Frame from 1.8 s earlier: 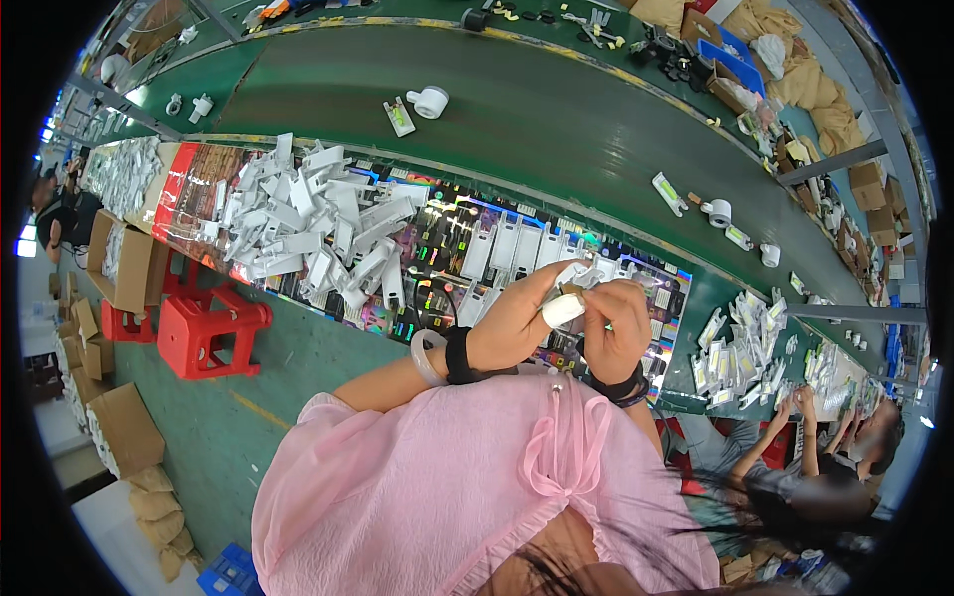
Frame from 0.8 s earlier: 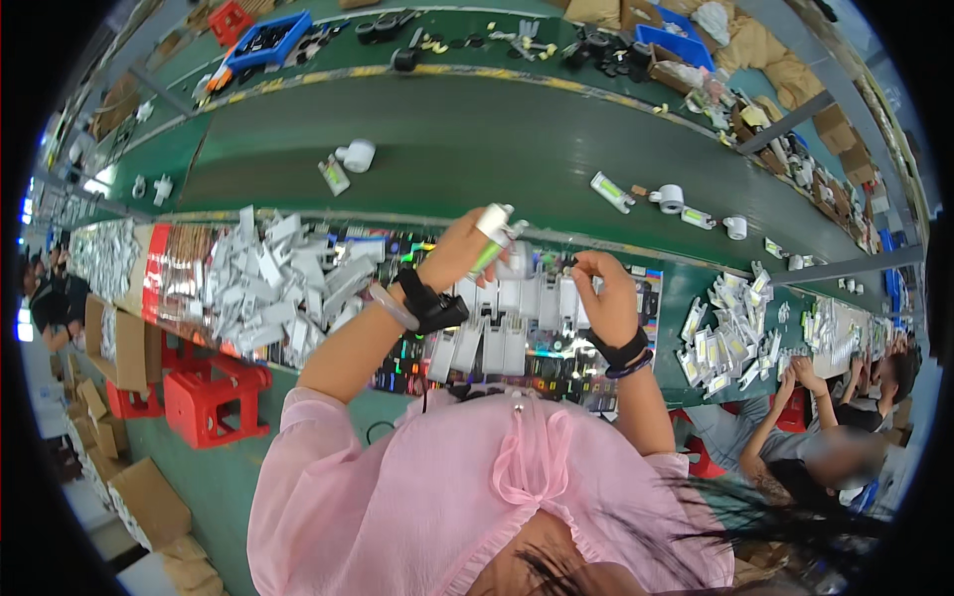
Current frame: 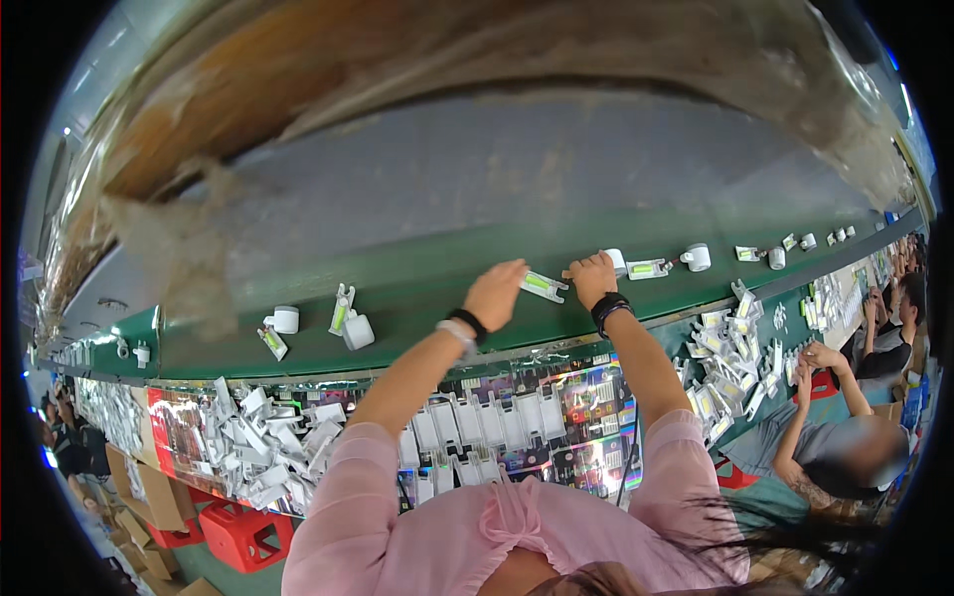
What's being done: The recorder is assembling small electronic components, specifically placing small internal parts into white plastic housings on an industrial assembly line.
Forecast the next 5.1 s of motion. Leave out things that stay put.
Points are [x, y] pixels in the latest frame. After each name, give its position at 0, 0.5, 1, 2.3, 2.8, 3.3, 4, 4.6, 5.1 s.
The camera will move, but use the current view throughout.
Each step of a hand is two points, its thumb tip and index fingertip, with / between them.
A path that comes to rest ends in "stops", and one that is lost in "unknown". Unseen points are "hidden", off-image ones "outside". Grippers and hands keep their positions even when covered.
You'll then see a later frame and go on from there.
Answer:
white lamp assembly with round head and LED panel: [572, 277] [542, 322] [470, 441] [485, 477] [480, 485] [486, 487] [488, 482] [485, 474] [442, 380]
left hand: [507, 291]/[520, 269] [522, 332]/[522, 313] [457, 435]/[476, 419] [476, 515]/[479, 471] [475, 527]/[483, 488] [491, 535]/[485, 485] [479, 517]/[480, 477] [473, 502]/[485, 478] [428, 368]/[437, 348]
right hand: [574, 275]/[574, 268] [558, 309]/[555, 297] [500, 440]/[491, 424] [488, 501]/[487, 504] [487, 504]/[487, 507] [489, 510]/[487, 515] [491, 505]/[489, 511] [491, 500]/[484, 506] [541, 398]/[547, 386]

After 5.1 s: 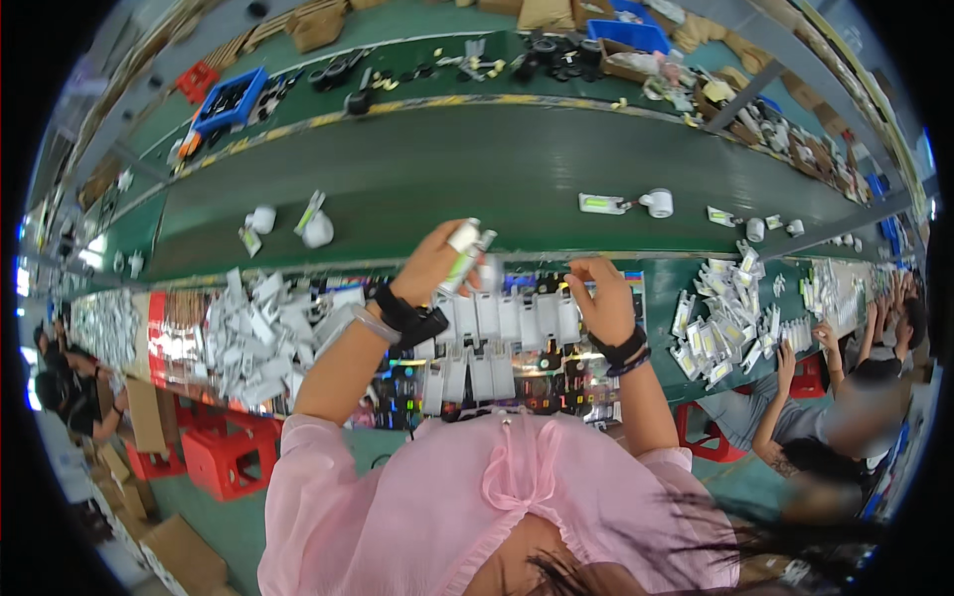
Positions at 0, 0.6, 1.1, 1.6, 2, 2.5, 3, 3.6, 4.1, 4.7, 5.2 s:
white lamp assembly with round head and LED panel: [474, 261] [366, 197] stops
white lamp assembly with round head and LED panel: [634, 204] [624, 207] [609, 215] [515, 294] [486, 356] [488, 363] [490, 368] [488, 371] [493, 365] [501, 367] [499, 376]
left hand: [470, 235]/[477, 225] [498, 185]/[500, 162] [579, 218]/[581, 199] [503, 273]/[522, 275] [484, 346]/[492, 309] [495, 378]/[503, 328] [501, 382]/[502, 331] [487, 376]/[502, 340] [496, 372]/[502, 336] [506, 379]/[513, 341] [511, 395]/[512, 345]
right hand: [570, 280]/[577, 268] [624, 207]/[622, 196] [607, 219]/[608, 219] [546, 282]/[548, 275] [517, 346]/[517, 340] [512, 367]/[512, 365] [511, 369]/[512, 367] [508, 373]/[510, 375] [507, 371]/[510, 370] [515, 376]/[511, 372] [517, 383]/[511, 379]

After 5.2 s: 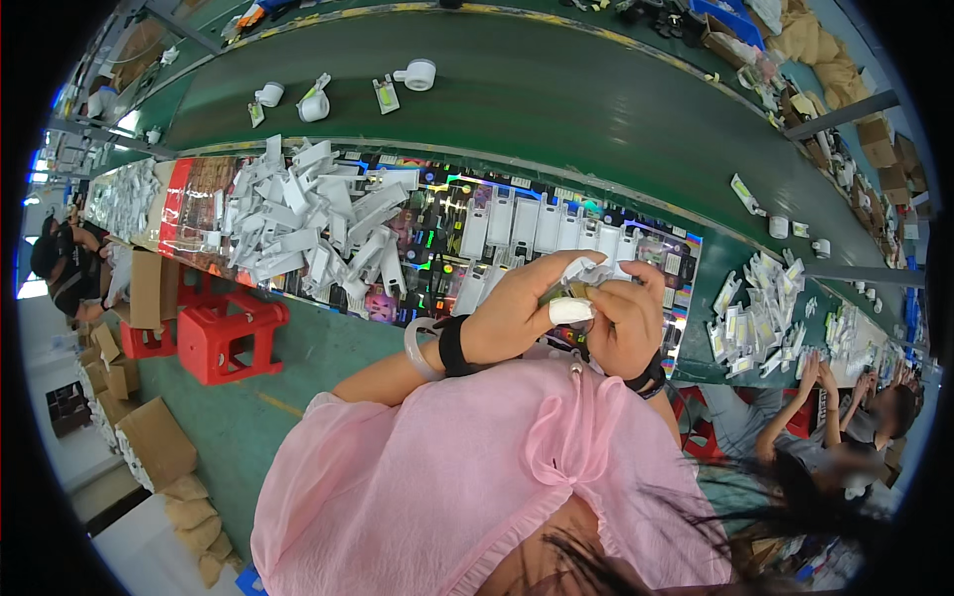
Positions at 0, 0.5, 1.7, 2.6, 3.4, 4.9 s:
white lamp assembly with round head and LED panel: [586, 280] [587, 287] [568, 270] [597, 232] [477, 89] [420, 87]
white lamp assembly with round head and LED panel: [765, 213] [765, 213] [765, 213] [765, 213] [737, 196] [660, 220]
left hand: [586, 308]/[597, 254] [587, 321]/[598, 261] [564, 277]/[583, 247] [574, 263]/[572, 249] [443, 90]/[430, 76] [597, 199]/[612, 209]
right hand: [586, 300]/[589, 291] [586, 306]/[590, 298] [569, 287]/[576, 284] [587, 274]/[592, 221] [733, 198]/[733, 196] [646, 221]/[657, 207]

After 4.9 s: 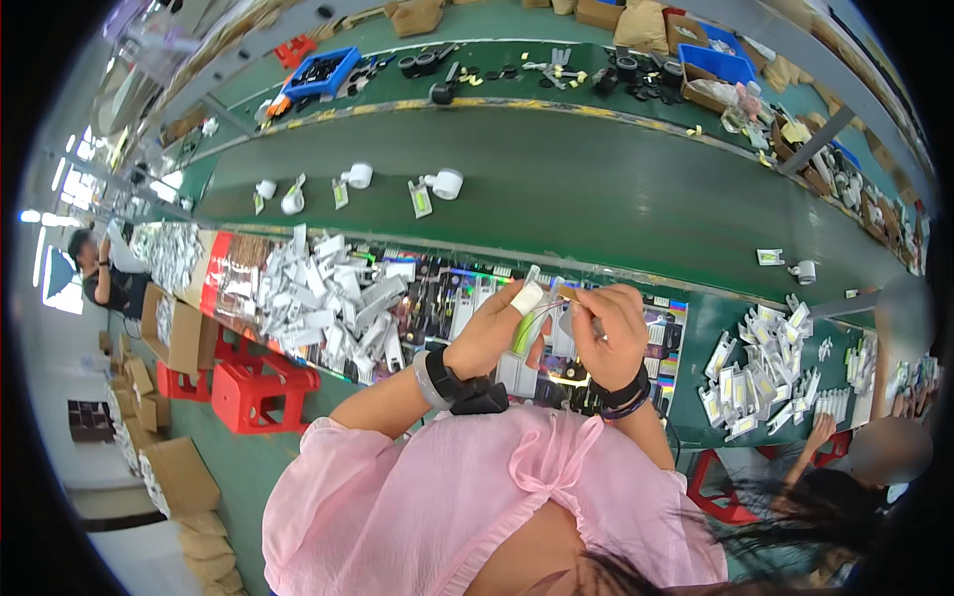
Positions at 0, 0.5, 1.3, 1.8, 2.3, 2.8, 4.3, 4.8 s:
white lamp assembly with round head and LED panel: [543, 313] [484, 353] [486, 356] [491, 358] [497, 360] [492, 355] [433, 198] [440, 189]
left hand: [532, 291]/[554, 297] [501, 357]/[519, 309] [510, 371]/[522, 333] [515, 371]/[526, 328] [519, 374]/[531, 333] [511, 360]/[525, 336] [462, 227]/[451, 210] [453, 238]/[458, 217]
right hand: [579, 306]/[582, 293] [529, 351]/[531, 345] [530, 360]/[529, 356] [529, 362]/[530, 358] [533, 366]/[532, 364] [529, 366]/[525, 365] [679, 469]/[677, 437] [556, 485]/[583, 415]

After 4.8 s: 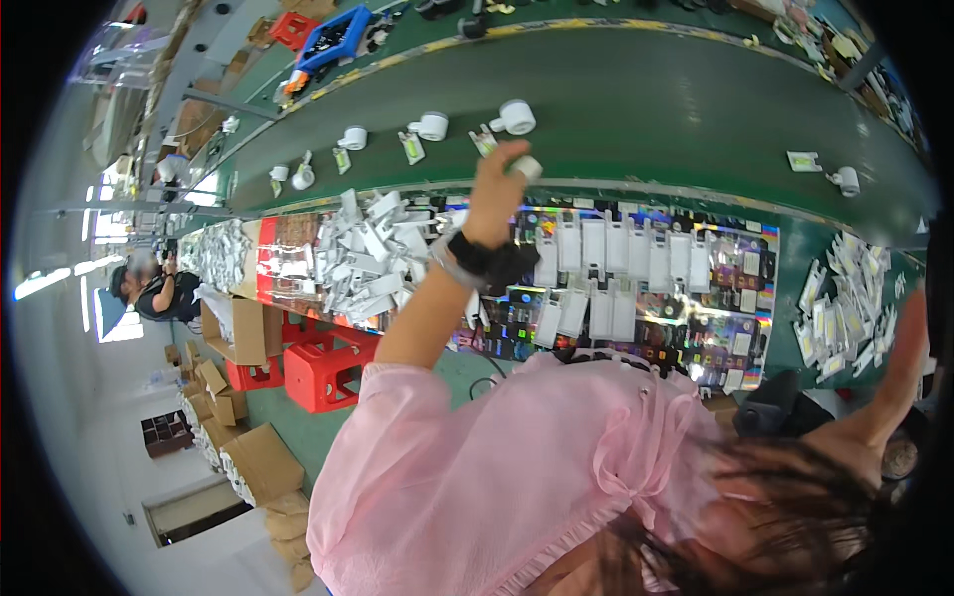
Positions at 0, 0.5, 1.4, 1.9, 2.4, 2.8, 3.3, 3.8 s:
white lamp assembly with round head and LED panel: [827, 174] [827, 174] [827, 174] [793, 150] [765, 139] [756, 144] [693, 179] [591, 293]
left hand: [510, 176]/[510, 152] [579, 298]/[589, 261] [598, 306]/[614, 290] [622, 275]/[630, 261] [708, 153]/[714, 132] [711, 152]/[712, 124] [663, 180]/[658, 155] [570, 282]/[579, 262]
right hand: [707, 470]/[759, 389] [754, 490]/[893, 221] [832, 170]/[829, 159] [785, 164]/[781, 160] [741, 160]/[736, 146] [741, 169]/[745, 167] [699, 215]/[698, 209] [626, 277]/[630, 269]

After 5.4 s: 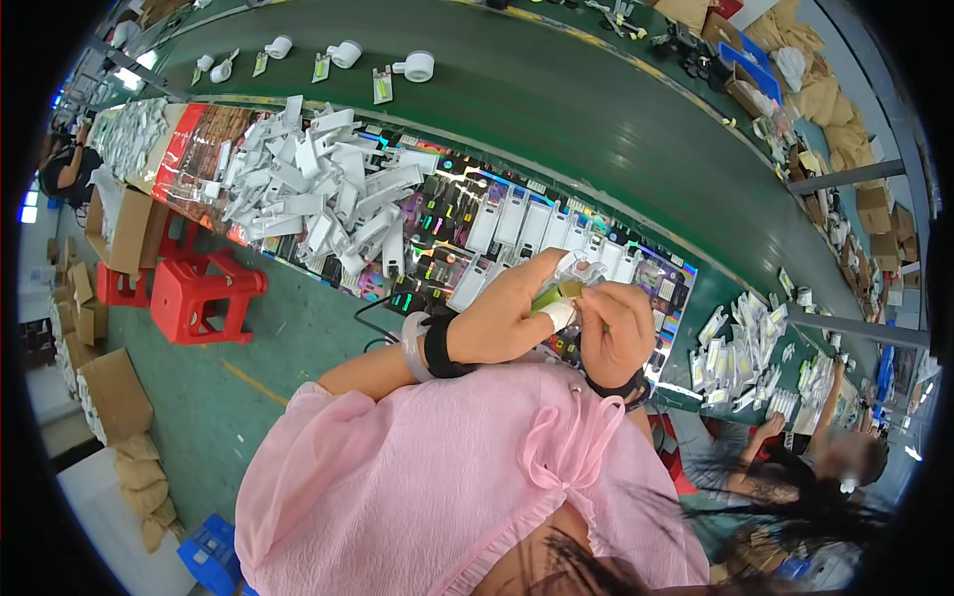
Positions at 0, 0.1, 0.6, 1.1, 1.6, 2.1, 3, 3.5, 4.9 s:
white lamp assembly with round head and LED panel: [571, 283] [570, 283] [573, 292] [572, 290] [556, 252] [601, 143] [593, 117] stops
small bunch of white plastic covers: [474, 285] [474, 285] [474, 285] [474, 285] [474, 285] [474, 285] [538, 326] [603, 324] [636, 328]
left hand: [562, 311]/[577, 264] [559, 312]/[578, 265] [566, 316]/[583, 264] [559, 303]/[577, 270] [549, 255]/[565, 246] [442, 264]/[439, 244] [515, 358]/[544, 325] [585, 344]/[596, 305] [496, 233]/[502, 201]
right hand: [577, 300]/[587, 291] [577, 300]/[587, 293] [576, 304]/[586, 295] [572, 307]/[580, 301] [565, 269]/[569, 265] [612, 141]/[614, 135] [547, 370]/[549, 330] [609, 360]/[618, 327] [534, 258]/[538, 218]

